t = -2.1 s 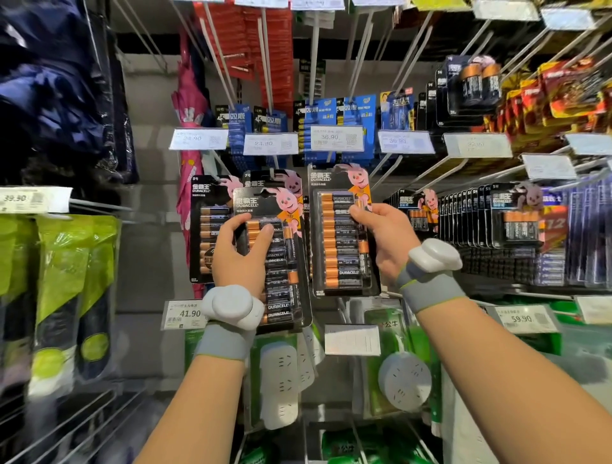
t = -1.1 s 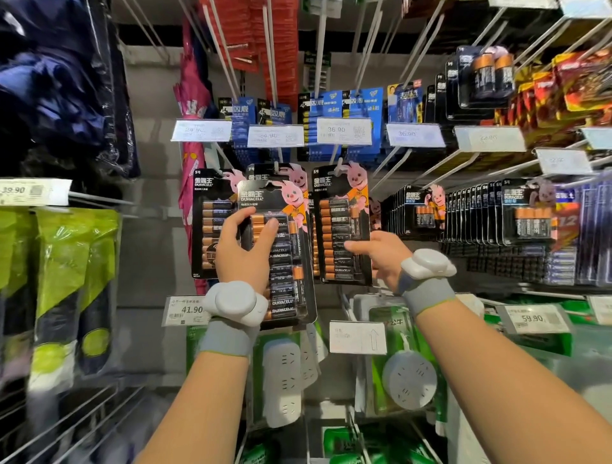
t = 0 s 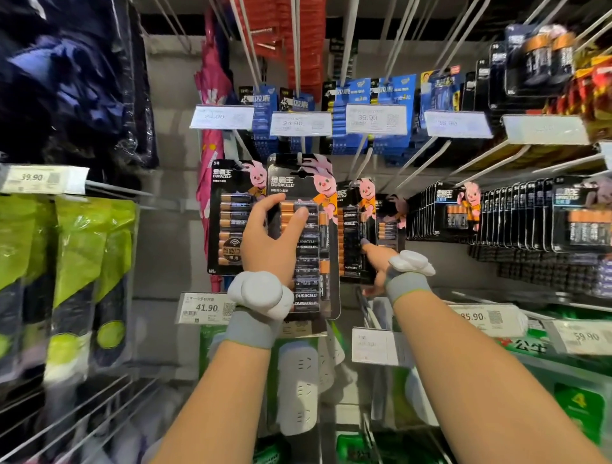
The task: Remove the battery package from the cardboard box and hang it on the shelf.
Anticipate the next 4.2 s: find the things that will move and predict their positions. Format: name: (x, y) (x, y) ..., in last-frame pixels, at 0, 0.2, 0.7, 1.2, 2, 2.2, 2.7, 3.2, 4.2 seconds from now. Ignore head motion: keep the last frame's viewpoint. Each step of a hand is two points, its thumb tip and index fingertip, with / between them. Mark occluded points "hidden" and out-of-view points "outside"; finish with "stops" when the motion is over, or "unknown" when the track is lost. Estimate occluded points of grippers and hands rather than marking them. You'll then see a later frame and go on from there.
Duracell AA battery pack: (303, 241) (304, 241) (303, 242) (304, 244) (359, 243) (371, 233) (376, 213) (369, 227) (357, 226)
left hand: (302, 208)/(287, 193) (304, 208)/(287, 193) (302, 209)/(287, 194) (303, 211)/(288, 194) (360, 208)/(345, 191) (370, 202)/(355, 182) (381, 219)/(346, 181) (380, 234)/(346, 196) (358, 219)/(356, 207)
right hand: (357, 241)/(370, 256) (355, 238)/(362, 254) (358, 240)/(365, 256) (358, 236)/(370, 240) (365, 220)/(358, 209) (377, 211)/(372, 200) (375, 193)/(375, 186) (368, 209)/(367, 205) (363, 224)/(363, 223)

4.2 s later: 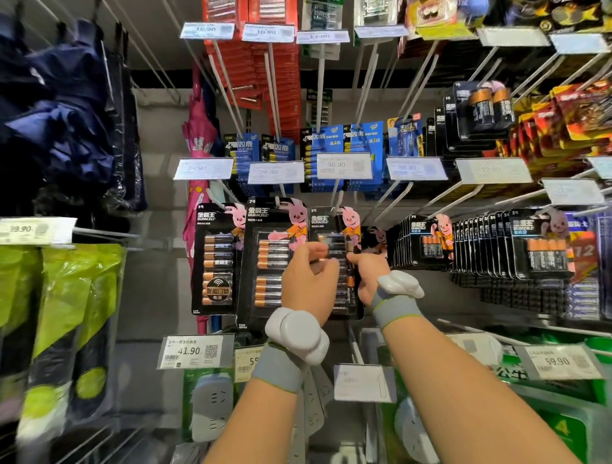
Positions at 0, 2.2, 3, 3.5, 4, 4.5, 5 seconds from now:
Duracell AA battery pack: (336, 260) (330, 267) (326, 283) (326, 283) hidden hidden hidden
left hand: (332, 257)/(329, 246) (319, 255)/(317, 247) (410, 307)/(414, 301) outside outside outside outside
right hand: (342, 258)/(342, 257) (343, 267)/(351, 267) (436, 298)/(437, 302) outside outside outside unknown

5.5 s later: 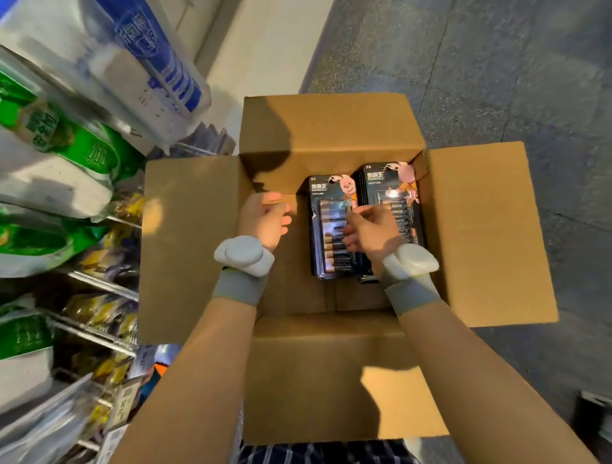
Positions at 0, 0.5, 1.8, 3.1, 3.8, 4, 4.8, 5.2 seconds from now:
Duracell AA battery pack: (335, 227) (335, 224) (288, 238) (282, 252) hidden hidden hidden hidden
Duracell AA battery pack: hidden hidden (335, 225) (316, 232) (286, 254) (283, 258) (282, 268) (285, 265)
left hand: (280, 204)/(277, 196) (272, 227)/(272, 221) (302, 236)/(296, 227) (282, 229)/(290, 246) (295, 241)/(288, 235) (296, 246)/(287, 240) (295, 254)/(287, 249) (297, 249)/(290, 243)
right hand: (348, 214)/(351, 215) (315, 247)/(358, 217) (304, 251)/(314, 249) (303, 250)/(330, 237) (287, 266)/(304, 250) (327, 242)/(343, 242) (318, 251)/(349, 235) (318, 246)/(347, 231)

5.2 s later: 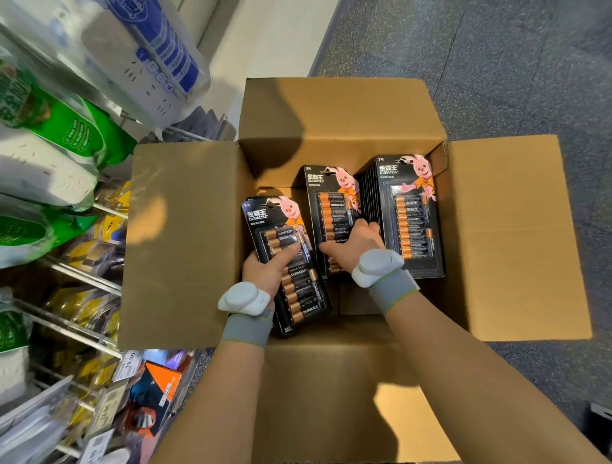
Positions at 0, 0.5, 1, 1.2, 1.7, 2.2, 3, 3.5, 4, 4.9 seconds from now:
Duracell AA battery pack: (286, 264) (278, 268) (259, 246) hidden hidden hidden hidden hidden hidden hidden
Duracell AA battery pack: (335, 222) (333, 233) (311, 267) (308, 284) (306, 294) (240, 360) hidden hidden hidden hidden
left hand: (300, 248)/(292, 240) (295, 248)/(283, 241) (261, 215)/(289, 229) (280, 207)/(299, 221) (276, 202)/(306, 216) (228, 223)/(267, 235) outside unknown
right hand: (323, 244)/(355, 228) (316, 250)/(344, 228) (299, 278)/(329, 232) (290, 294)/(327, 235) (300, 221)/(311, 220) (255, 237)/(269, 231) outside unknown

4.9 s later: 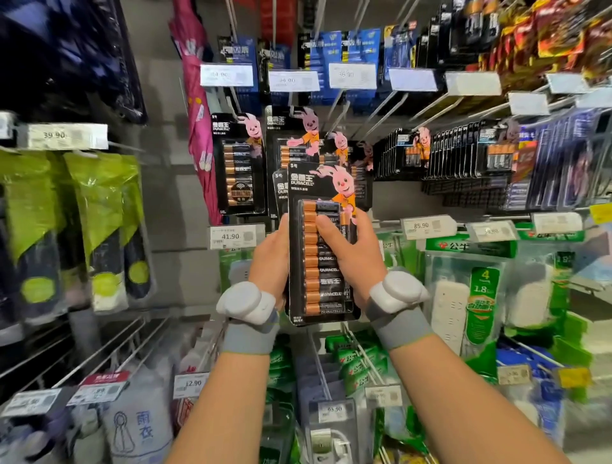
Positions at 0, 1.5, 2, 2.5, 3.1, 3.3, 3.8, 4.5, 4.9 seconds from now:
Duracell AA battery pack: hidden (297, 191) (300, 183) (291, 180) (297, 173) stops
Duracell AA battery pack: (323, 244) (338, 180) (343, 167) (350, 156) (340, 169) (339, 170) (334, 174) stops
left hand: (293, 208)/(315, 231) (304, 163)/(314, 176) (299, 153)/(308, 167) (283, 145)/(287, 167) (289, 146)/(296, 160) stops
right hand: (315, 217)/(328, 206) (335, 156)/(345, 160) (339, 144)/(343, 149) (340, 132)/(348, 139) (337, 149)/(340, 150) (337, 150)/(344, 149) (333, 161)/(341, 160) (337, 163)/(346, 159) (340, 155)/(351, 156)

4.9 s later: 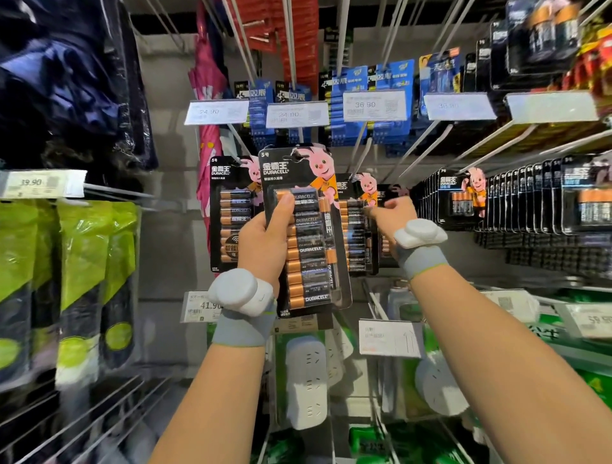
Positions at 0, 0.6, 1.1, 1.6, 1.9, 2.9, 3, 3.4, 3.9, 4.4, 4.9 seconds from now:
Duracell AA battery pack: hidden hidden (304, 233) (296, 235) (294, 234) (295, 231) (295, 231) (296, 229) (298, 218) stops
Duracell AA battery pack: (304, 231) (340, 239) (354, 242) (363, 232) (377, 205) (364, 218) (362, 222) (363, 219) (363, 218) (358, 224) (357, 225)
left hand: (292, 194)/(305, 211) (328, 201)/(339, 216) (316, 203)/(330, 236) (288, 200)/(295, 240) (278, 198)/(289, 232) (278, 201)/(293, 226) (278, 202)/(294, 227) (279, 202)/(293, 229) (282, 189)/(297, 213) stops
right hand: (365, 203)/(380, 204) (334, 220)/(372, 214) (351, 220)/(367, 217) (363, 211)/(376, 209) (375, 178)/(392, 184) (359, 200)/(369, 202) (357, 204)/(364, 206) (365, 228)/(367, 232) (366, 224)/(367, 227) (356, 220)/(374, 228) (358, 227)/(375, 236)

